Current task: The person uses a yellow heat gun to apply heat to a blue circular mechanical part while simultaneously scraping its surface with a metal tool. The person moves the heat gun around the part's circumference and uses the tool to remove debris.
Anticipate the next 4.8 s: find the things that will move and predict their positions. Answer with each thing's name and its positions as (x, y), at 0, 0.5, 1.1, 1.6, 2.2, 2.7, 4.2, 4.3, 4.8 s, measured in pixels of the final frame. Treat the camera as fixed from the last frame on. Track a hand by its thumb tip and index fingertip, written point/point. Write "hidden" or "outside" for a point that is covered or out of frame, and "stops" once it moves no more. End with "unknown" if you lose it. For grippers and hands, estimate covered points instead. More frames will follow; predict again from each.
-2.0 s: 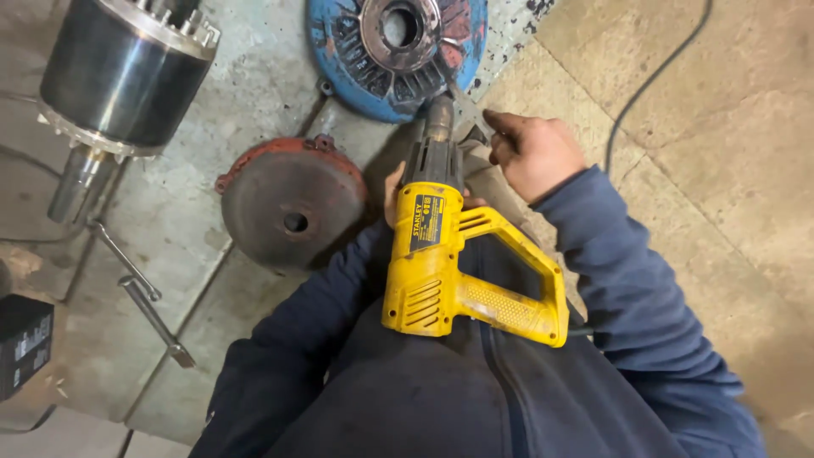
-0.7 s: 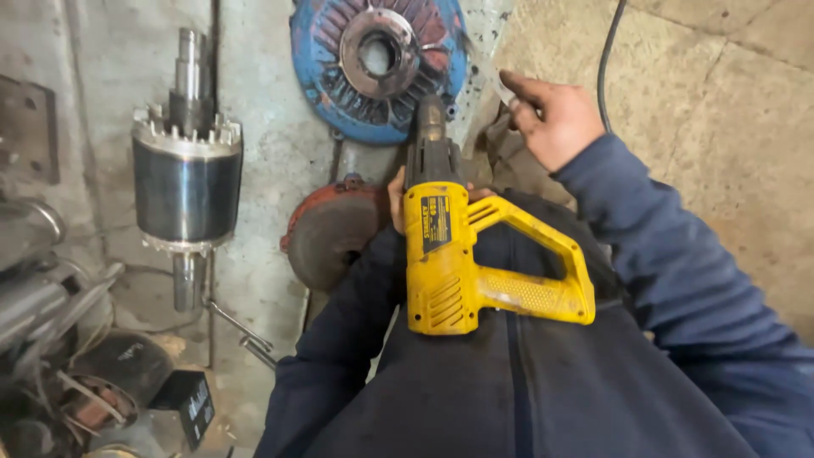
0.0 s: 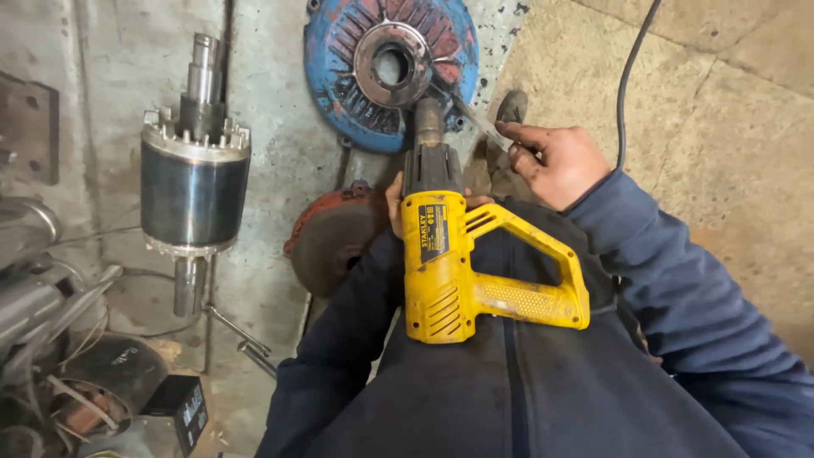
yellow heat gun: (439, 254) (437, 256) (461, 229) (456, 227) (452, 233) (446, 246) (436, 247) (438, 239) (460, 221)
metal scraper knife: (497, 139) (482, 130) (487, 127) (480, 127) (468, 97) (465, 107) (467, 94) (454, 90) (474, 113)
left hand: (395, 172)/(468, 190) (395, 169)/(469, 188) (412, 162)/(448, 151) (402, 161)/(447, 159) (401, 167)/(469, 176) (392, 173)/(453, 182) (391, 180)/(458, 185) (413, 180)/(468, 179) (398, 157)/(439, 145)
right hand: (518, 154)/(500, 126) (493, 148)/(481, 118) (500, 138)/(490, 114) (501, 146)/(488, 122) (490, 114)/(474, 93) (479, 121)/(465, 96) (490, 108)/(472, 90) (483, 100)/(471, 85) (491, 120)/(473, 103)

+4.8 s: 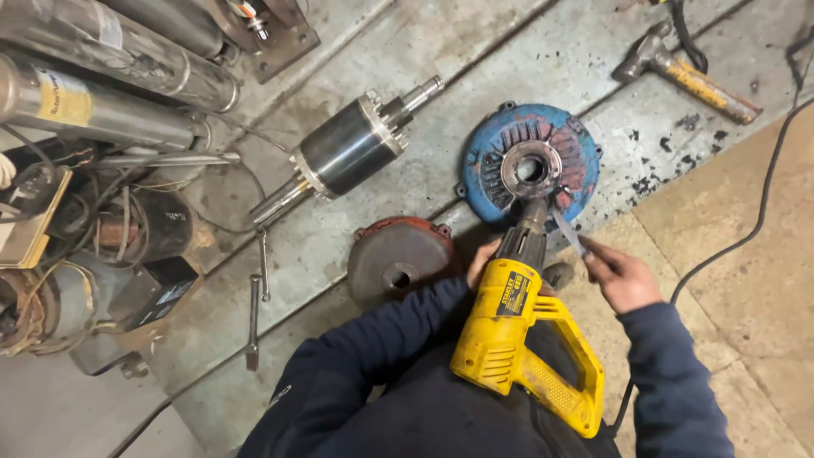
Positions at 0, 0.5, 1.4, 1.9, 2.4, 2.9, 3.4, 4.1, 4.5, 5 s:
metal scraper knife: (579, 247) (572, 238) (567, 244) (569, 241) (603, 259) (597, 247) (601, 242) (598, 237) (609, 235) (604, 241)
left hand: (498, 235)/(532, 250) (497, 235)/(539, 256) (503, 239)/(538, 253) (501, 243)/(536, 260) (507, 254)/(539, 276) (508, 245)/(549, 292) (503, 244)/(545, 287) (501, 242)/(545, 278) (500, 239)/(546, 286) (500, 239)/(545, 286)
right hand: (589, 259)/(582, 241) (578, 253)/(575, 234) (570, 254)/(562, 238) (567, 258)/(568, 236) (599, 273)/(607, 245) (600, 278)/(602, 246) (610, 278)/(608, 245) (608, 269)/(604, 235) (616, 274)/(610, 237) (609, 272)/(611, 243)

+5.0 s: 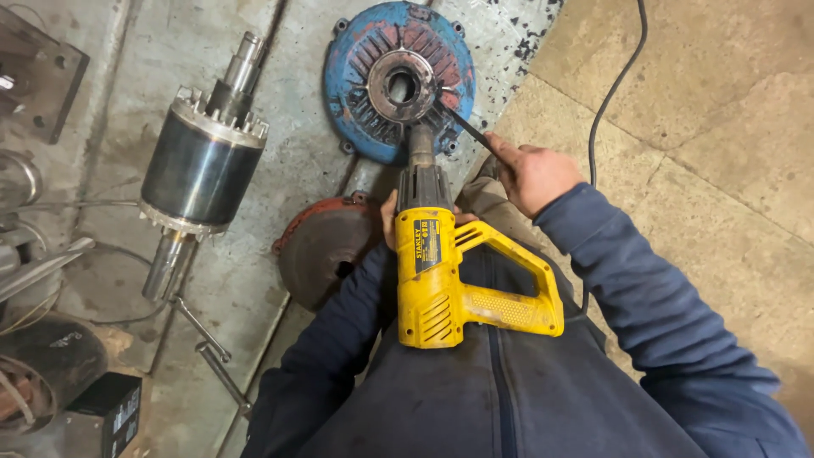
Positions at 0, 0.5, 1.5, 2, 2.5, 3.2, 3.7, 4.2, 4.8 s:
yellow heat gun: (431, 266) (430, 268) (441, 269) (447, 272) (473, 271) (508, 269) (525, 267) stops
metal scraper knife: (481, 137) (478, 136) (481, 143) (508, 133) (509, 132) (529, 132) (504, 140) (495, 140) (546, 100)
left hand: (391, 188)/(456, 208) (390, 191)/(451, 203) (402, 192)/(456, 202) (393, 207)/(447, 195) (414, 206)/(469, 198) (437, 217)/(489, 197) (448, 224)/(496, 199) (453, 215)/(519, 206) (447, 218)/(509, 204)
right hand: (500, 165)/(488, 136) (502, 170)/(481, 132) (489, 156)/(479, 131) (518, 149)/(507, 126) (518, 146)/(507, 123) (542, 143)/(524, 122) (522, 152)/(505, 133) (505, 159)/(499, 146) (558, 109)/(547, 98)

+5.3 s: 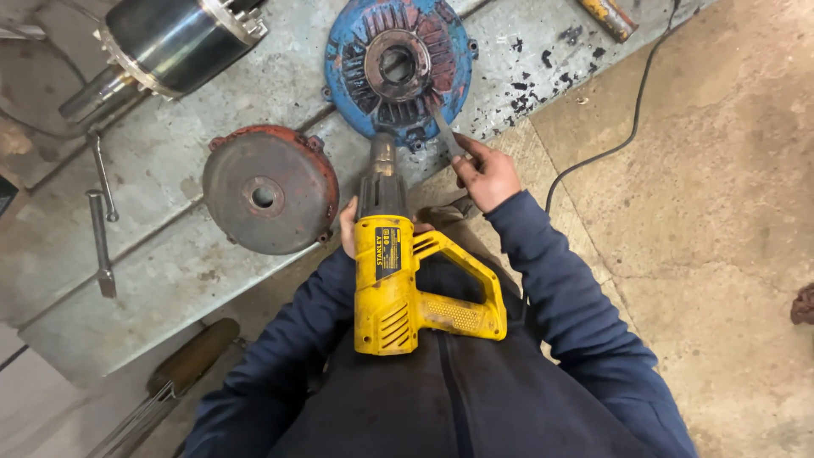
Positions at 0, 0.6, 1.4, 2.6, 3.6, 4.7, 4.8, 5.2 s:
yellow heat gun: (388, 274) (380, 269) (340, 213) (334, 199) stops
metal scraper knife: (453, 145) (470, 142) (423, 113) (429, 90) (425, 89) (422, 83) (430, 81) (439, 88)
left hand: (351, 196)/(411, 212) (345, 189)/(399, 203) (356, 128)/(397, 181) (353, 125)/(393, 159) (355, 125)/(398, 169) (356, 121)/(400, 168) (353, 124)/(397, 168) (356, 125)/(402, 161)
right hand: (455, 160)/(455, 137) (477, 159)/(481, 132) (431, 127)/(432, 106) (435, 112)/(439, 87) (438, 117)/(437, 84) (436, 117)/(433, 82) (442, 116)/(436, 80) (445, 118)/(442, 88)

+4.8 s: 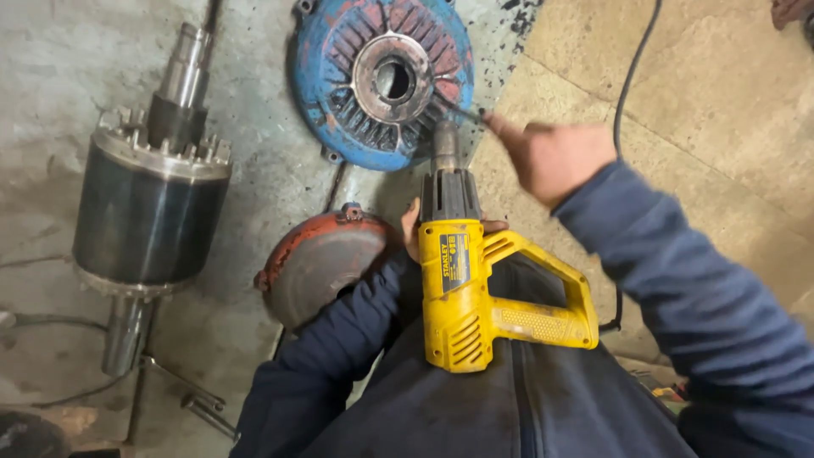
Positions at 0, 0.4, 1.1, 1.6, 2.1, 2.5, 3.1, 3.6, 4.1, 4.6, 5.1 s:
yellow heat gun: (457, 282) (459, 280) (457, 285) (459, 291) (459, 284) (458, 286) (459, 284) (463, 286) (461, 293) (462, 286) (480, 277)
metal scraper knife: (478, 118) (487, 115) (484, 134) (487, 127) (505, 138) (500, 151) (487, 141) (490, 142) (487, 147) (508, 109) (536, 112)
left hand: (412, 195)/(485, 210) (413, 193)/(489, 203) (416, 195)/(487, 215) (419, 200)/(483, 205) (413, 195)/(481, 213) (415, 196)/(487, 214) (413, 196)/(490, 215) (420, 199)/(498, 215) (415, 204)/(493, 224) (411, 203)/(489, 221) (434, 193)/(502, 213)
right hand: (516, 147)/(483, 112) (516, 142)/(489, 111) (500, 153)/(480, 128) (503, 136)/(485, 117) (518, 159)/(506, 128) (508, 170)/(509, 152) (498, 168)/(501, 158) (492, 166)/(505, 160) (488, 167)/(501, 160) (505, 133)/(517, 120) (550, 122)/(556, 111)

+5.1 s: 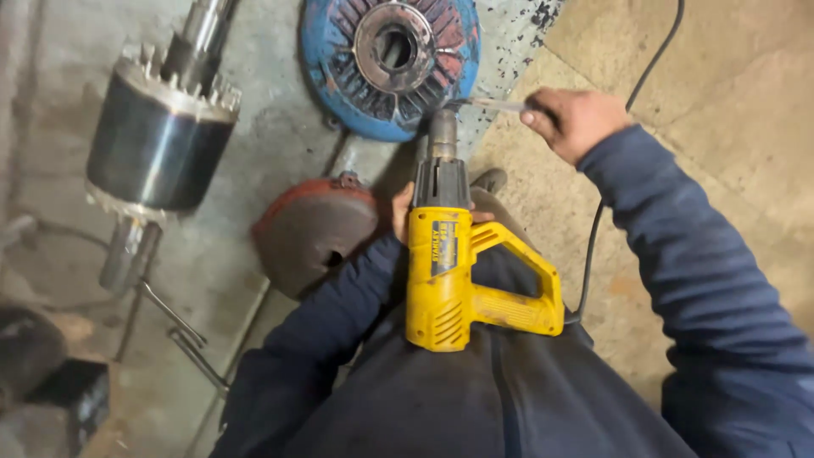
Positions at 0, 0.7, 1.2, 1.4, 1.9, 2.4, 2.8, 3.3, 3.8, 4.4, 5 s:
yellow heat gun: (443, 267) (574, 214) (592, 204) (589, 204) (576, 207) (579, 202) (600, 168) (609, 138) (590, 150) (567, 203) (638, 189)
metal scraper knife: (513, 107) (559, 20) (565, 25) outside outside outside (538, 8) (544, 4) outside (598, 16) outside
left hand: (406, 179)/(471, 205) (502, 158)/(562, 137) (510, 152)/(588, 128) (506, 156)/(582, 130) (493, 159)/(555, 126) (492, 155)/(573, 122) (525, 117)/(607, 101) (539, 87)/(598, 70) (523, 103)/(592, 89) (488, 154)/(569, 132) (541, 152)/(622, 118)
right hand: (524, 118)/(533, 109) (571, 27)/(582, 8) (574, 18)/outside outside outside outside outside outside outside (608, 7)/outside outside

